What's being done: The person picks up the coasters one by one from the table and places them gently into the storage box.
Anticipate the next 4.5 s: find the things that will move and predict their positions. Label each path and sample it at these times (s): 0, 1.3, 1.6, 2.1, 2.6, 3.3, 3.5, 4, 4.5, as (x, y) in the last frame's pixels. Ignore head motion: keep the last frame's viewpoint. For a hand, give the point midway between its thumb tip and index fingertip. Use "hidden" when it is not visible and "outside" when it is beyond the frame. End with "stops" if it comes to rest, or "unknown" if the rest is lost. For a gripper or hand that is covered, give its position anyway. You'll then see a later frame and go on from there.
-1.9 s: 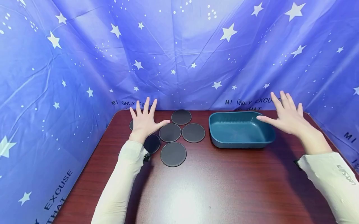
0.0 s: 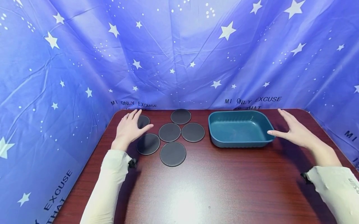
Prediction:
left hand: (148, 117) (143, 126) (141, 128) (142, 135) (144, 142) (146, 145) (147, 144) (142, 140) (140, 140)
right hand: (279, 120) (272, 128) (271, 129) stops

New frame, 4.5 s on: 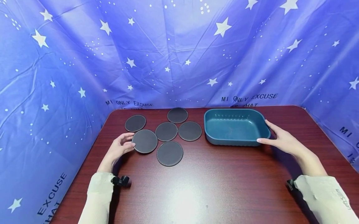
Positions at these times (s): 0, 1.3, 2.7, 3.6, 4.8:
round black coaster: (145, 141) (153, 134) (177, 126) (197, 123) (225, 125)
left hand: (136, 140) (143, 133) (168, 123) (188, 119) (219, 119)

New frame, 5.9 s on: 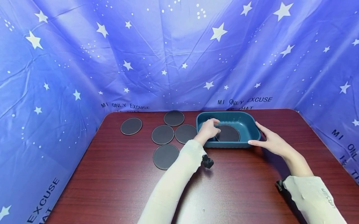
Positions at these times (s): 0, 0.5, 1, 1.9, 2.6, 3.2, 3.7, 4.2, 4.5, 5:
left hand: (223, 126) (225, 123) (222, 121) (204, 123) (181, 129) (166, 137) (161, 143) (162, 151) (163, 155) (166, 157)

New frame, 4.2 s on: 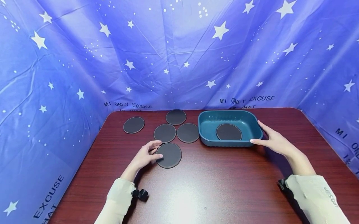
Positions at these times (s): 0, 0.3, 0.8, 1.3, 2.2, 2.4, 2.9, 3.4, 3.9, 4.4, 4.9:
round black coaster: (168, 156) (168, 156) (169, 156) (170, 154) (169, 151) (169, 151) (172, 148) (175, 144) (178, 141) (182, 137) (188, 132)
left hand: (164, 149) (165, 153) (168, 156) (169, 153) (161, 148) (161, 147) (164, 145) (166, 141) (169, 138) (173, 134) (178, 129)

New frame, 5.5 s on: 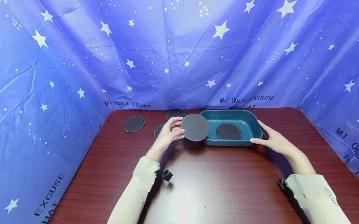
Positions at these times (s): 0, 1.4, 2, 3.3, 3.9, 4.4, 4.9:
round black coaster: (195, 128) (216, 122) (224, 123) (232, 132) stops
left hand: (186, 124) (208, 119) (217, 119) (224, 125) (225, 121) (225, 119) (216, 120)

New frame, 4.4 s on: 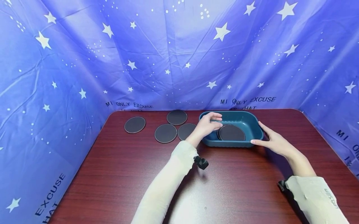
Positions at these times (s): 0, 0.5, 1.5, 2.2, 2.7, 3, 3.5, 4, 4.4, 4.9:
left hand: (226, 120) (217, 121) (187, 118) (170, 119) (164, 121) (161, 124) (161, 127) (164, 132) stops

